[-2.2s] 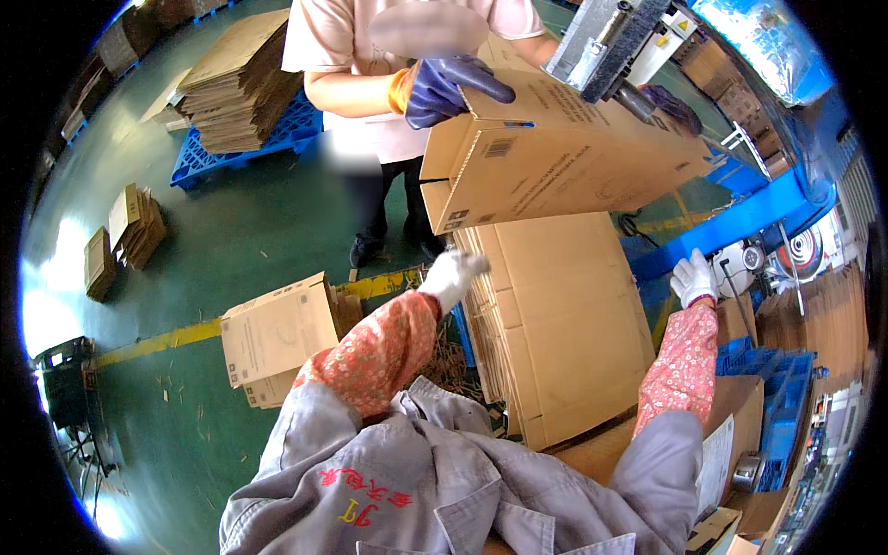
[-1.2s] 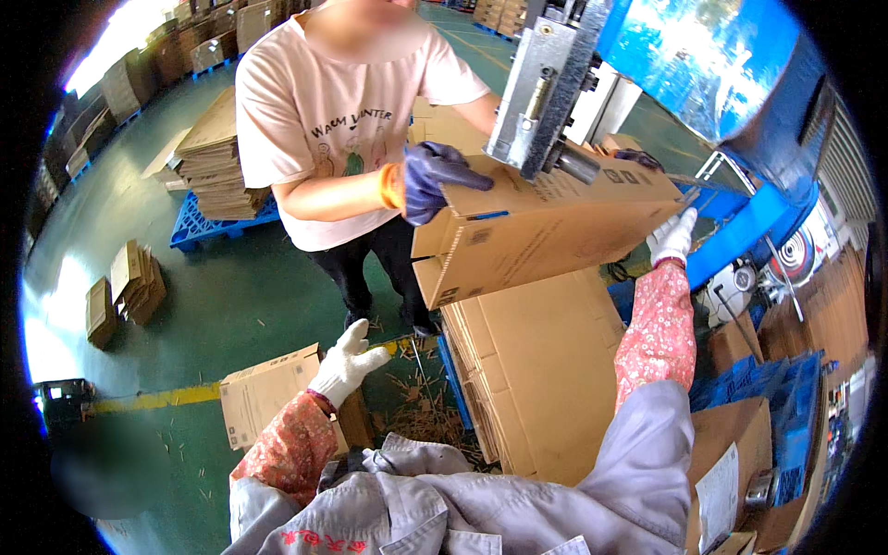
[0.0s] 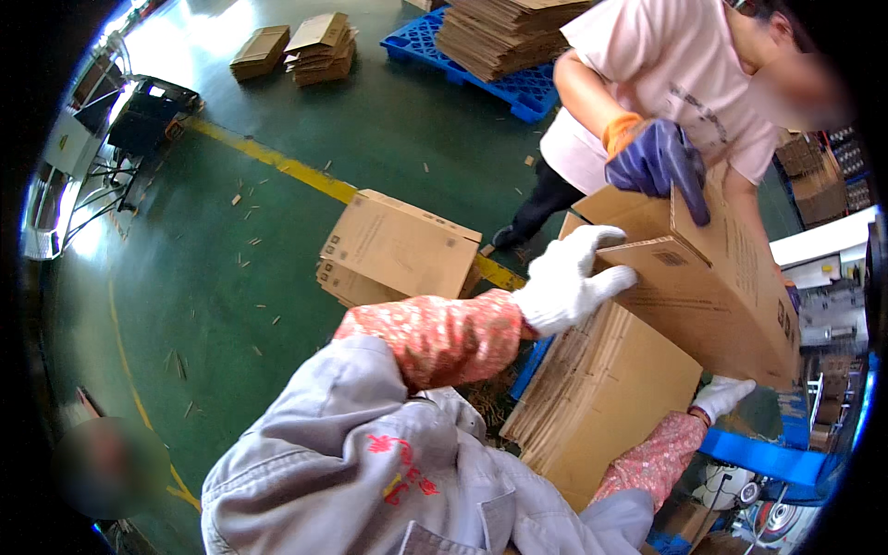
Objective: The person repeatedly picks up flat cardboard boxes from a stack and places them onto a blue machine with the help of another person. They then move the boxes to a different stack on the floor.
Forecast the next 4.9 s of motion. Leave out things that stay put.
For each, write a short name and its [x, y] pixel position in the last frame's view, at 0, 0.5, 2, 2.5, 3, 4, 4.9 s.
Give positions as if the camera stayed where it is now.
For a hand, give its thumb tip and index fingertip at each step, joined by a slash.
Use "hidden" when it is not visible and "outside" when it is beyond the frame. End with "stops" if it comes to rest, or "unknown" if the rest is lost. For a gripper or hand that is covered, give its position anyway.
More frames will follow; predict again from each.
printed brown cardboard box: [708, 291] [438, 178] [415, 244] stops
printed brown cardboard box: [617, 395] [617, 395] [617, 395] [634, 406] [642, 371] [681, 445] [681, 363]
left hand: [626, 283]/[614, 236] [372, 161]/[351, 135] [464, 327]/[473, 314] [493, 388]/[500, 368] [541, 423]/[566, 389] [598, 497]/[624, 498] [669, 340]/[665, 330]
right hand: [757, 385]/[753, 361] [537, 252]/[543, 258] [491, 453]/[483, 450] [533, 485]/[518, 486] [554, 436]/[540, 424] [601, 535]/[597, 513] [735, 435]/[729, 428]

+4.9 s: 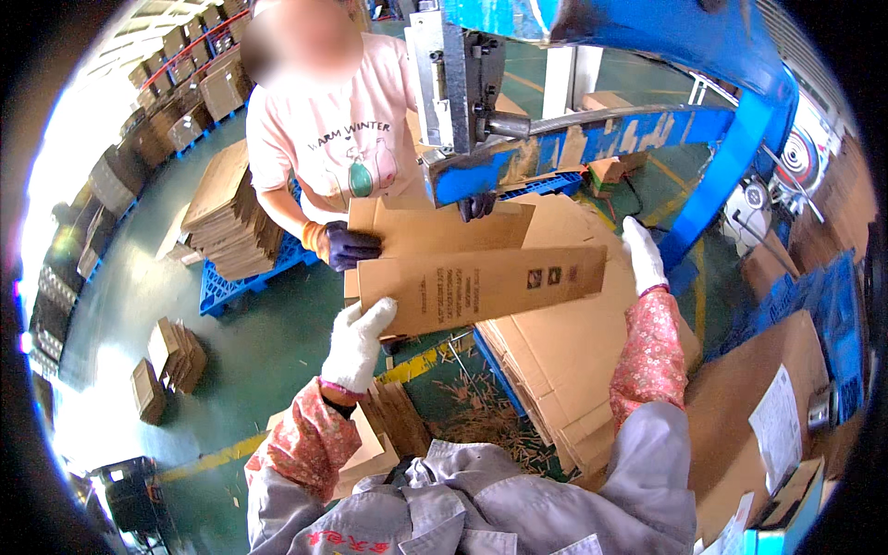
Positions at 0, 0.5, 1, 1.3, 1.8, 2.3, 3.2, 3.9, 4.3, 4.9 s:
printed brown cardboard box: [472, 277] [506, 235] [487, 191] [512, 183] [515, 192] [509, 192] [509, 192] [415, 235] [262, 320] [303, 425]
left hand: [387, 301]/[397, 293] [399, 262]/[416, 255] [423, 265]/[400, 217] [411, 263]/[409, 236] [407, 264]/[406, 236] [359, 346]/[370, 339] [423, 334]/[415, 323] [309, 353]/[293, 331] [251, 366]/[252, 354] [343, 477]/[327, 459]
right hand: [629, 223]/[629, 225] [655, 176]/[646, 174] [618, 110]/[619, 112] [608, 112]/[624, 115] [609, 111]/[625, 113] [666, 175]/[648, 192] [673, 149]/[654, 163] [602, 189]/[569, 183] [514, 230]/[503, 225] [381, 440]/[389, 443]

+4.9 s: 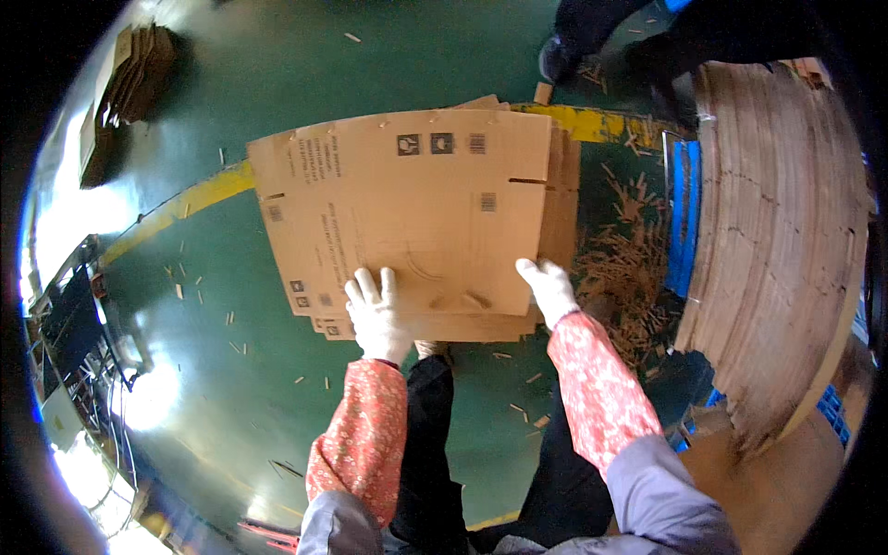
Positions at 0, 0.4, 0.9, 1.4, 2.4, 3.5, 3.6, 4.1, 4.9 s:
printed brown cardboard box: [405, 215] [670, 431] stops
left hand: [408, 320]/[385, 275] [398, 311]/[382, 284] [668, 396]/[647, 369] unknown
right hand: [520, 264]/[521, 269] [643, 358]/[636, 361] [759, 451]/[740, 454] [784, 379]/[778, 363] unknown

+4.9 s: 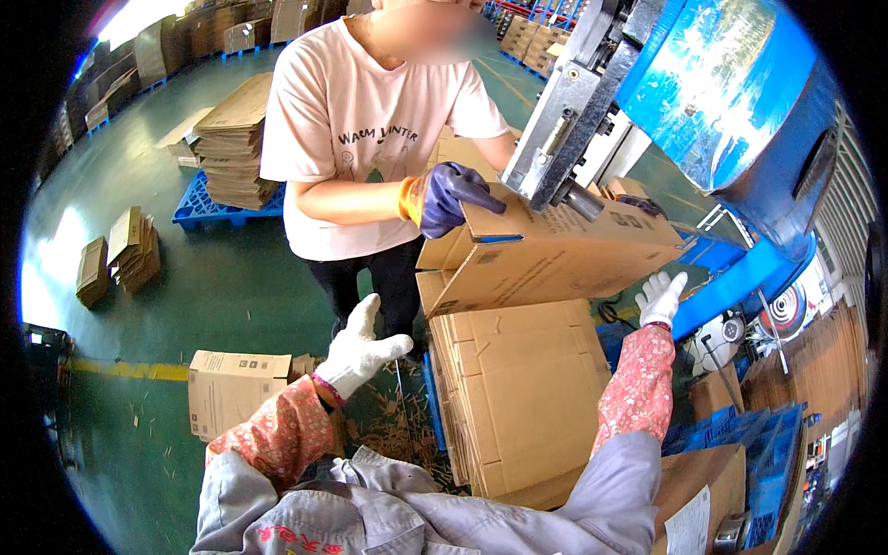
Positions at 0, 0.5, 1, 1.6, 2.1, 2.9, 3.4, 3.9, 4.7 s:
printed brown cardboard box: [548, 257] [548, 257] [338, 259] [247, 395] [242, 382] stops
printed brown cardboard box: [527, 388] [527, 388] [527, 388] [527, 388] [527, 388] [515, 352] [525, 357] [537, 356] [481, 309]
left hand: [409, 341]/[371, 299] [316, 303]/[310, 271] [257, 333]/[271, 271] [221, 433]/[208, 428] [218, 421]/[204, 411] [367, 437]/[367, 412] [415, 447]/[426, 421] [479, 455]/[514, 442] [412, 436]/[455, 425]
right hand: [687, 275]/[661, 274] [647, 282]/[619, 270] [560, 272]/[551, 259] [319, 427]/[330, 436] [316, 435]/[331, 441] [489, 497]/[465, 484] [495, 480]/[479, 468] [510, 475]/[503, 474] [455, 453]/[442, 448]

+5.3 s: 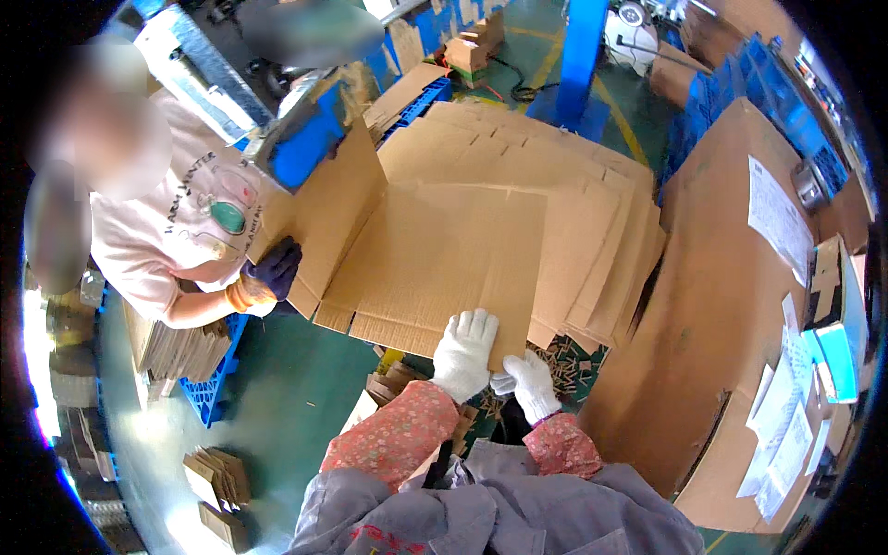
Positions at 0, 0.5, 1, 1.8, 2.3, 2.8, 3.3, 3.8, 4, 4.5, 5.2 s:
printed brown cardboard box: [416, 264] [362, 216] [343, 155] [323, 134] [313, 144] [313, 144] [313, 144] [313, 144] [313, 144] [249, 305] [368, 447]
left hand: [488, 351]/[494, 322] [333, 310]/[335, 290] [249, 278]/[281, 256] [252, 270]/[260, 250] [263, 298]/[262, 278] [321, 332]/[312, 324] [336, 312]/[321, 308] [295, 355]/[274, 345] [290, 393]/[259, 385] [230, 447]/[232, 435] [387, 483]/[359, 483]
right hand: [509, 357]/[500, 358] [529, 107]/[542, 92] outside outside outside outside/[512, 16] outside/[515, 5] [517, 18]/[492, 37] [481, 50]/[459, 65] [350, 164]/[350, 163] [428, 432]/[440, 427]

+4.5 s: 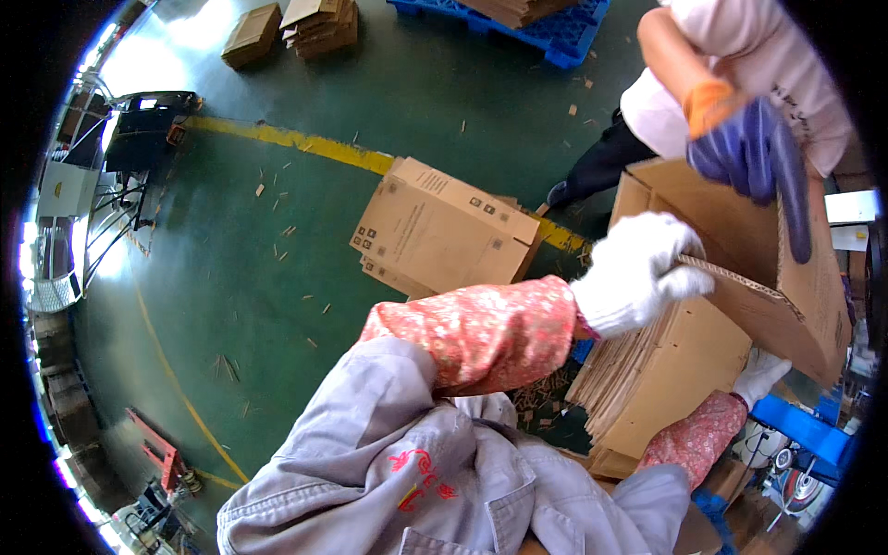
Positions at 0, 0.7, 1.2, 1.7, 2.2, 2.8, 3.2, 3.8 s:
printed brown cardboard box: [756, 277] [456, 211] [594, 316] stops
printed brown cardboard box: [680, 382] [680, 382] [680, 382] [711, 295] [731, 337] [780, 403] [803, 364] [783, 326]
left hand: [699, 287]/[684, 257] [407, 250]/[398, 215] [438, 284]/[440, 242] [598, 398]/[644, 381] [658, 376]/[670, 362] [794, 420]/[794, 397] [796, 412]/[804, 372] [747, 392]/[755, 350]
right hand: [789, 359]/[782, 332] [480, 294]/[484, 302] [544, 370]/[528, 372] [622, 398]/[613, 377] [681, 402]/[667, 394] [817, 456]/[818, 435] [843, 392]/[840, 384] [842, 378]/[844, 396]

